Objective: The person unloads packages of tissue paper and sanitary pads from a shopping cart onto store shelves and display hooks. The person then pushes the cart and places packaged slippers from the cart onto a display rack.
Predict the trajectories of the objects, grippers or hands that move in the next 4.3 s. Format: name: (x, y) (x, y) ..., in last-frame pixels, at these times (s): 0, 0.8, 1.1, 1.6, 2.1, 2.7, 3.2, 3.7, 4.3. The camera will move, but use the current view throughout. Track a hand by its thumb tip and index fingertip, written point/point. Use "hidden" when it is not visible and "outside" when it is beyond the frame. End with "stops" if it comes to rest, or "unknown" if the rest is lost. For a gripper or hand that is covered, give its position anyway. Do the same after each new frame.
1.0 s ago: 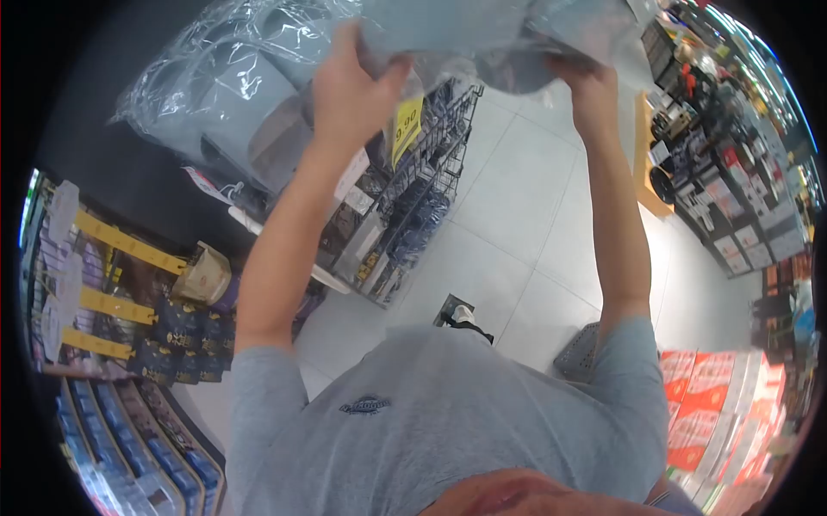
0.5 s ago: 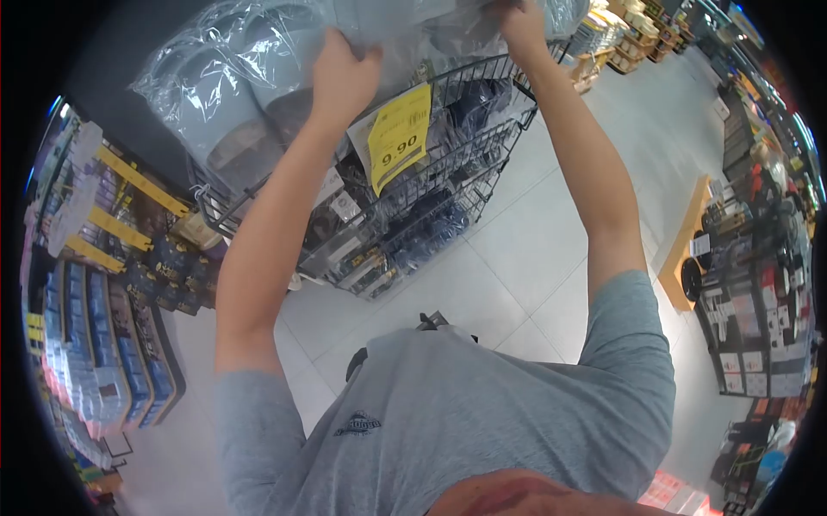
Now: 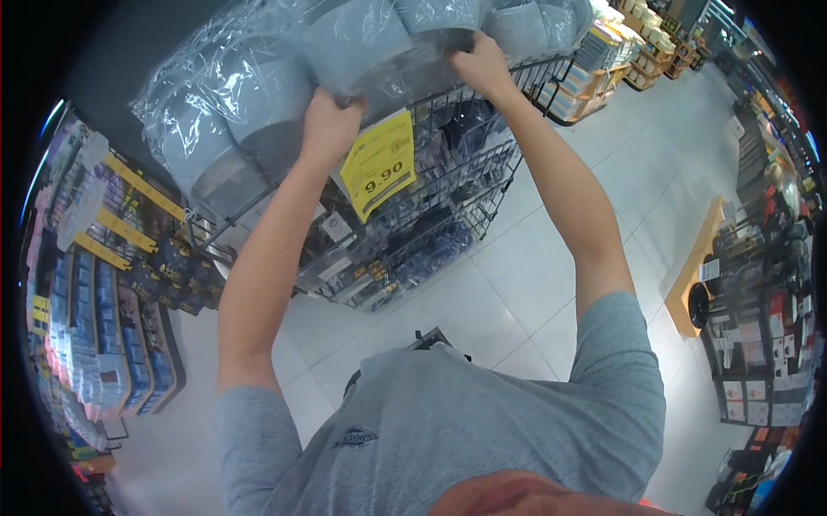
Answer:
gray-blue slippers in clear plastic bag: (398, 41) (392, 40) (346, 71) hidden hidden hidden hidden hidden hidden
left hand: (363, 96)/(342, 91) (351, 107)/(319, 63) (348, 132)/(313, 85) (156, 343)/(131, 337) (240, 460)/(242, 461) (154, 394)/(155, 393) (161, 382)/(164, 384) (115, 269)/(117, 269) (128, 227)/(130, 229)
right hand: (449, 50)/(458, 39) (444, 62)/(473, 20) (385, 51)/(395, 17) (130, 337)/(124, 315) (291, 375)/(298, 375) (132, 332)/(135, 331) (186, 287)/(189, 285) (160, 262)/(162, 264) (147, 192)/(148, 194)

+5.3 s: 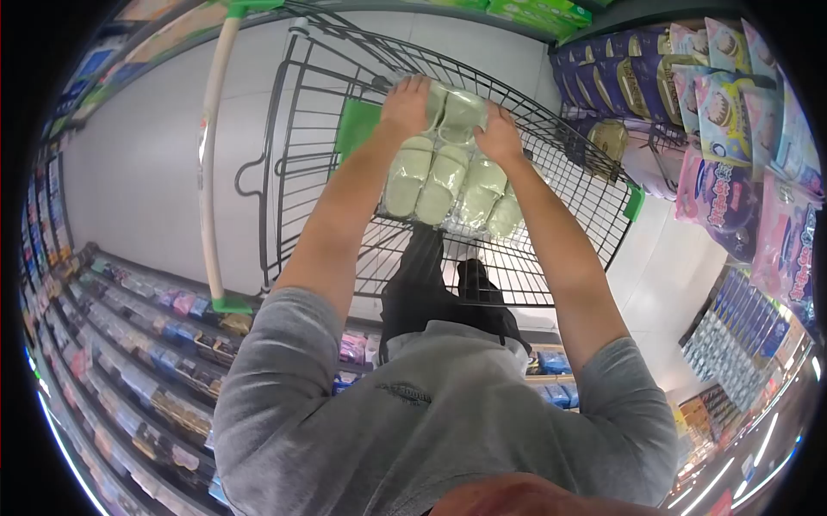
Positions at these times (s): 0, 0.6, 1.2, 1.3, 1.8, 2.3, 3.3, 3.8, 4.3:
pale green slippers in clear plastic bag: (448, 112) (446, 140) (474, 146) (509, 144) (619, 269) (629, 339) (705, 334) (713, 284) (781, 252)
left hand: (420, 110)/(427, 77) (425, 156)/(429, 133) (464, 267)/(470, 231) (497, 300)/(508, 261) (599, 425)/(617, 398) (610, 448)/(622, 424) (711, 403)/(717, 387) (733, 368)/(738, 350) (788, 333)/(790, 319)
right hand: (477, 127)/(491, 100) (478, 159)/(482, 139) (643, 340)/(668, 325) (619, 356)/(629, 332) (629, 431)/(635, 411) (619, 471)/(629, 453) (702, 422)/(708, 412) (728, 378)/(732, 365) (786, 339)/(788, 328)

